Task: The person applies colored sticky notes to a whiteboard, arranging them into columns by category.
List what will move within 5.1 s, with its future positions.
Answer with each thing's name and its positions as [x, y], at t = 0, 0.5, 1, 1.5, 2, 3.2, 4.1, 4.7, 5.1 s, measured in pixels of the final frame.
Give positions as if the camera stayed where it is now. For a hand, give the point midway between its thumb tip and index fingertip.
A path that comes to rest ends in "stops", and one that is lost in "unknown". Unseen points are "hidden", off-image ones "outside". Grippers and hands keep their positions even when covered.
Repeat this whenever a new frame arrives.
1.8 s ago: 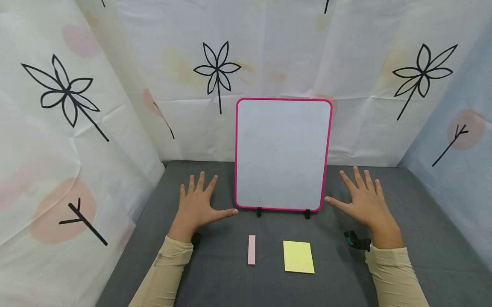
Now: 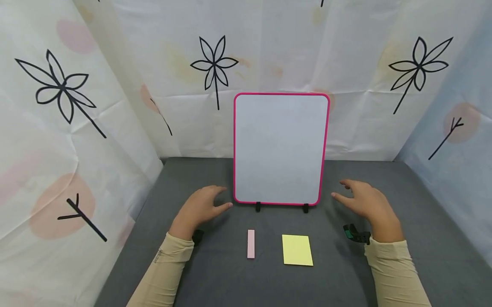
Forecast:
left hand: [226, 199] [235, 203] [260, 213] [275, 219] [289, 224] [305, 233] [300, 244] [294, 245] [291, 254]
right hand: [338, 191] [334, 190] [329, 195] [321, 207] [314, 216] [313, 233] [309, 237] [304, 245] [302, 251]

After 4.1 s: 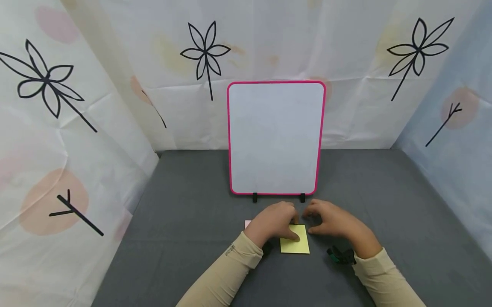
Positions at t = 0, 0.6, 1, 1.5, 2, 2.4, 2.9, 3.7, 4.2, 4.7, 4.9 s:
yellow square sticky note: [294, 240] [294, 240] [294, 240] [294, 240] [293, 241] [293, 238] [291, 233] [297, 228] [296, 225] stops
left hand: [296, 234] [290, 236] [286, 244] [287, 249] [286, 248] [287, 242] [289, 237] [286, 251] stops
right hand: [305, 227] [300, 236] [298, 241] [296, 245] [296, 245] [294, 245] [294, 241] [296, 227] [297, 223] [299, 221] [299, 219]

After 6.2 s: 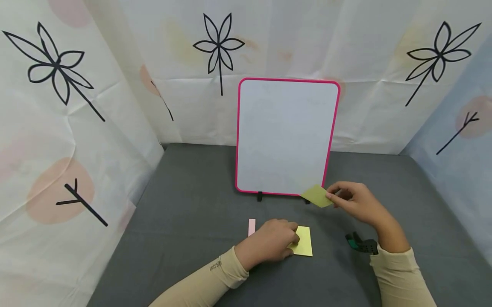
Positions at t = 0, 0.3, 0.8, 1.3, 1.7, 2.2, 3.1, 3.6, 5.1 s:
yellow square sticky note: [317, 196] [311, 185] [311, 153] [309, 147] [310, 146] [309, 150] [310, 156] stops
left hand: [291, 250] [290, 251] [291, 251] [292, 252] [293, 251] [295, 229] [299, 165] [300, 163] [301, 169]
right hand: [326, 199] [325, 188] [325, 162] [322, 155] [323, 155] [320, 158] [314, 168] [311, 168] [317, 155]

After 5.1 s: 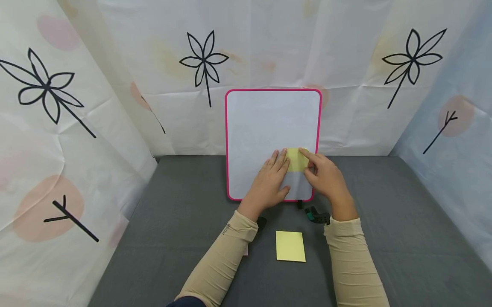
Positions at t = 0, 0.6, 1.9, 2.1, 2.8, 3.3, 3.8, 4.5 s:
left hand: [289, 174] [288, 175] [286, 239] [283, 242] [280, 255] [280, 255] [280, 256] [279, 249]
right hand: [303, 159] [311, 158] [295, 226] [293, 235] [291, 247] stops

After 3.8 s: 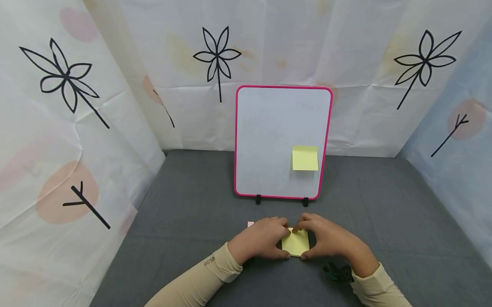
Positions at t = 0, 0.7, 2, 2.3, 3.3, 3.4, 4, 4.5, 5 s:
yellow square sticky note: [296, 242] [296, 240] [299, 233] [299, 230] [300, 228] [300, 228] [302, 226] [313, 215] [333, 201]
left hand: [287, 251] [286, 245] [294, 243] [290, 251] stops
right hand: [295, 247] [295, 244] [298, 231] [298, 230] [301, 229] [301, 228] [306, 226] [322, 216] [341, 204]

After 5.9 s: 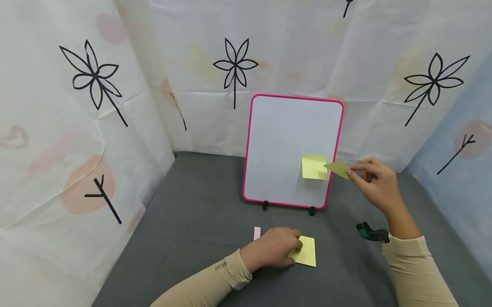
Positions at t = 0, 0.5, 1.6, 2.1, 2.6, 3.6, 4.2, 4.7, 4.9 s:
yellow square sticky note: [338, 170] [331, 142] [317, 127] [318, 133] stops
left hand: [294, 259] [295, 259] [295, 259] [295, 258] [298, 249] [304, 150] [310, 140] stops
right hand: [350, 174] [343, 147] [327, 130] [322, 142] [322, 144] [322, 133] [317, 130] stops

